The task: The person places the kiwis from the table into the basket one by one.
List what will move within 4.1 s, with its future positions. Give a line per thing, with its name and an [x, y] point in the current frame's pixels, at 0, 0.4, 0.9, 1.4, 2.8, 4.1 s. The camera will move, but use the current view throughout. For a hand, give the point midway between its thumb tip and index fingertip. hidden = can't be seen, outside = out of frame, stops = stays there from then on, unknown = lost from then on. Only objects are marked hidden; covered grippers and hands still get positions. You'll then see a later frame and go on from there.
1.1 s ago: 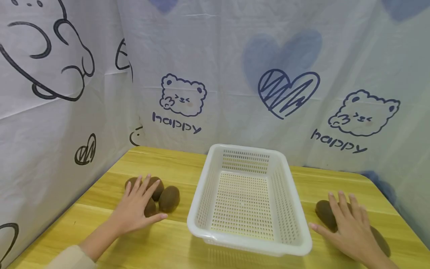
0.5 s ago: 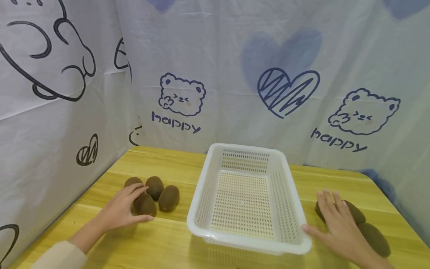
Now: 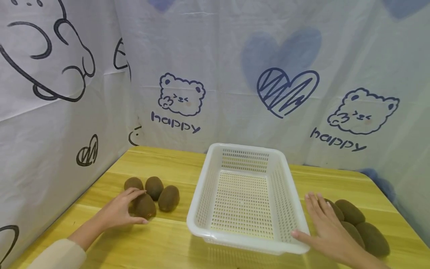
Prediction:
brown kiwi: [144, 206] [143, 208] [143, 209] [144, 210] [154, 194] [206, 188]
left hand: [149, 202] [146, 204] [144, 205] [144, 205] [152, 188] [200, 184]
right hand: [294, 208] [288, 211] stops

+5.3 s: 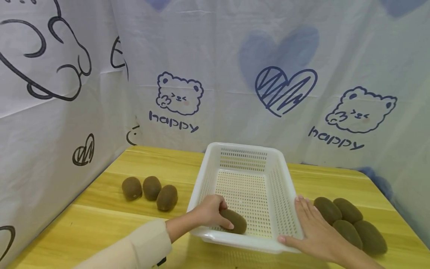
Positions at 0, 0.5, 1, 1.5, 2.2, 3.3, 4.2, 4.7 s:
brown kiwi: [232, 221] [227, 226] stops
brown kiwi: [167, 197] [167, 197] [167, 197] [167, 197] [166, 198] [170, 196] [172, 183] [181, 169]
left hand: [227, 215] [225, 213] [209, 185] [181, 187] [168, 194] [170, 192] [171, 179] [179, 167]

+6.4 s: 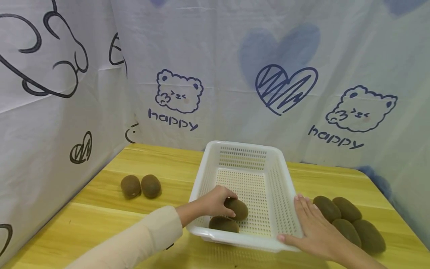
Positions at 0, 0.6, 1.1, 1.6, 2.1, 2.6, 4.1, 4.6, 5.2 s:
brown kiwi: [151, 186] [151, 186] [151, 186] [151, 186] [151, 186] [151, 186] [161, 182] [166, 182] [170, 178]
left hand: [234, 203] [228, 201] [220, 176] [192, 172] [170, 182] [159, 187] [161, 179] [166, 178] [169, 175]

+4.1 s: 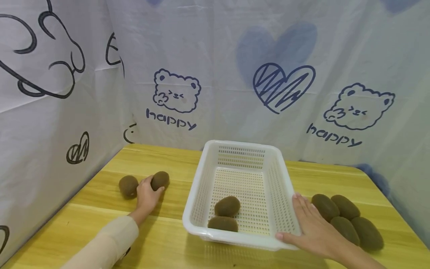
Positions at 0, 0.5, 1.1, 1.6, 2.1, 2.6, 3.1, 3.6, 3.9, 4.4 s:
brown kiwi: [159, 182] [164, 182] [168, 178] [172, 168] [180, 163] [204, 170] [225, 180] [226, 188] [225, 192] [223, 193]
left hand: [160, 179] [164, 178] [168, 174] [171, 165] [179, 160] [201, 167] [223, 176] [224, 188] [222, 188] [225, 172]

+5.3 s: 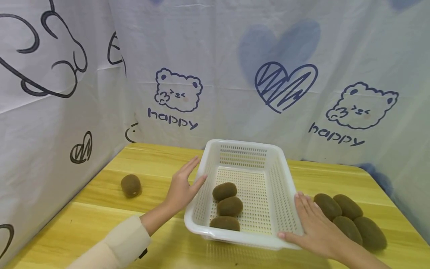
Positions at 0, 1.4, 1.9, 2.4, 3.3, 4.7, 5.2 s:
brown kiwi: [131, 185] [131, 185] [131, 185] [132, 185] [131, 183] [142, 177] [156, 177]
left hand: [203, 165] [158, 177] [142, 176] [136, 180] [134, 180] [145, 173] [158, 171]

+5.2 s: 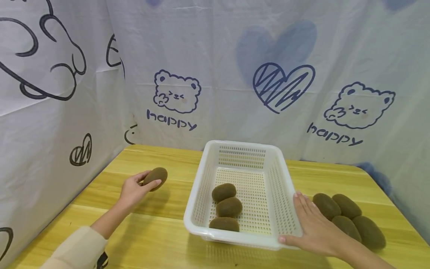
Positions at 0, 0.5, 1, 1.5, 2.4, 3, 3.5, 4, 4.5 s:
brown kiwi: [155, 179] [168, 176] [180, 176] [193, 181] [227, 197] [249, 208] [257, 223] [262, 226] [256, 224]
left hand: [157, 173] [170, 171] [181, 171] [194, 177] [228, 192] [249, 204] [257, 220] [260, 223] [254, 214]

